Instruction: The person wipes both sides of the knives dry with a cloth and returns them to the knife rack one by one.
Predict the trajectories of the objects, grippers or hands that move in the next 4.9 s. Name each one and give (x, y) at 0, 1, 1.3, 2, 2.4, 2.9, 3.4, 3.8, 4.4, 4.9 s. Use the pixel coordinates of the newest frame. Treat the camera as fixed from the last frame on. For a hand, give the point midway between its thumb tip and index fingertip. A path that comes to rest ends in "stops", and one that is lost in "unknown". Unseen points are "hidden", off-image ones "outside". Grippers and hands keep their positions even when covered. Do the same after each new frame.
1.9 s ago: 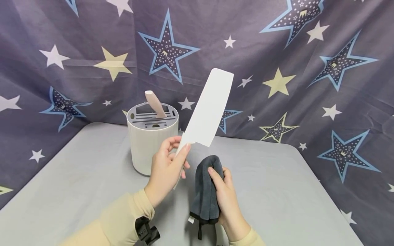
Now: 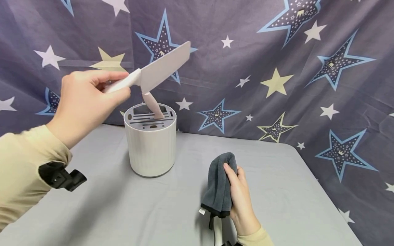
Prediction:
white cleaver: (150, 75) (120, 56) (119, 63) (113, 63) (111, 71) (108, 76) (108, 78) (108, 79) (115, 80) (121, 90)
left hand: (123, 81) (86, 53) (76, 48) (66, 45) (67, 41) (61, 39) (61, 39) (67, 42) (84, 41) (96, 56)

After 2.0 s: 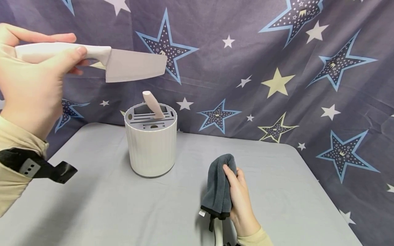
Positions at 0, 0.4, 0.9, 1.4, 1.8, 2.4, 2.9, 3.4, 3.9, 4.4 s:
white cleaver: (114, 62) (112, 70) (108, 76) (108, 78) (108, 79) (115, 80) (122, 90) (132, 98) (139, 102) (144, 105)
left hand: (66, 44) (68, 40) (61, 37) (61, 38) (67, 41) (84, 40) (96, 55) (112, 72) (121, 75) (132, 83)

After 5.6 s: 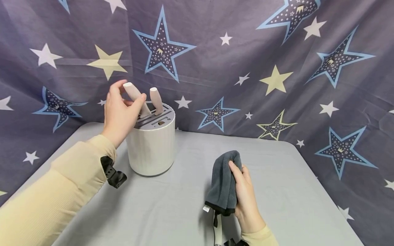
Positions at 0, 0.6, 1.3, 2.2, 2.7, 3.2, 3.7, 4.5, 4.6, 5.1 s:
dark gray cloth: (223, 182) (232, 179) (239, 177) (242, 176) (242, 176) (242, 176) (239, 178) (227, 182) (225, 182) (219, 173)
small white-handled knife: (219, 219) (219, 219) (219, 219) (217, 207) (214, 205) (208, 193) (205, 174) (211, 173) (211, 174) (206, 168)
left hand: (130, 88) (159, 109) (204, 174) (211, 221) (205, 218) (201, 202) (199, 184) (204, 183) (205, 185) (203, 180)
right hand: (227, 161) (237, 159) (245, 156) (249, 155) (248, 155) (248, 156) (241, 157) (225, 161) (223, 162) (221, 157)

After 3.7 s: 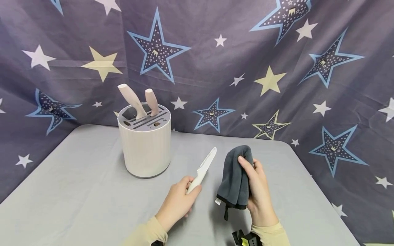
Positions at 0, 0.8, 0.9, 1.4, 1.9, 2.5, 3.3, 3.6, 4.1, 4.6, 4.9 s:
dark gray cloth: (235, 178) (223, 182) (222, 182) (215, 173) (216, 174) (219, 177) (223, 177) (227, 174) (230, 171) (224, 174) (220, 178)
small white-handled knife: (201, 174) (207, 173) (207, 174) (202, 169) (202, 169) (205, 171) (207, 173) (210, 173) (210, 175) (207, 172) (202, 170)
right hand: (237, 156) (221, 161) (219, 162) (217, 157) (219, 157) (219, 160) (221, 158) (228, 154) (234, 152) (225, 155) (217, 159)

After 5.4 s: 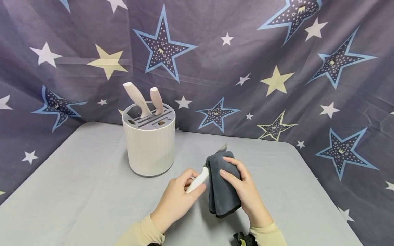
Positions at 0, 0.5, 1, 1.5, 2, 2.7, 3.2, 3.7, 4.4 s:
dark gray cloth: (223, 184) (228, 180) (234, 175) (240, 173) (232, 175) (222, 180) (224, 180) (234, 174) (238, 172)
small white-handled knife: (206, 171) (209, 172) (211, 174) (211, 171) (213, 170) (212, 169) (213, 169) (215, 172) (215, 172)
right hand: (217, 164) (223, 159) (233, 155) (246, 156) (239, 157) (225, 162) (227, 161) (239, 157) (244, 156)

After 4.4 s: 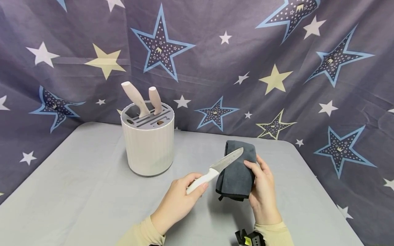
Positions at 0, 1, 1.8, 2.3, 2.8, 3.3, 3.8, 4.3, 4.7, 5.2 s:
dark gray cloth: (237, 171) (226, 178) (229, 177) (237, 172) (243, 168) (238, 170) (226, 175) (219, 179) (217, 178) (213, 183)
small white-handled knife: (214, 172) (212, 171) (212, 173) (210, 174) (210, 173) (206, 168) (205, 168) (206, 168) (205, 166) (203, 160)
left hand: (203, 182) (201, 177) (201, 181) (200, 184) (200, 183) (201, 180) (201, 179) (205, 180) (204, 176) (201, 171)
right hand: (243, 155) (228, 160) (233, 159) (243, 155) (250, 153) (243, 154) (228, 157) (219, 159) (217, 159) (211, 163)

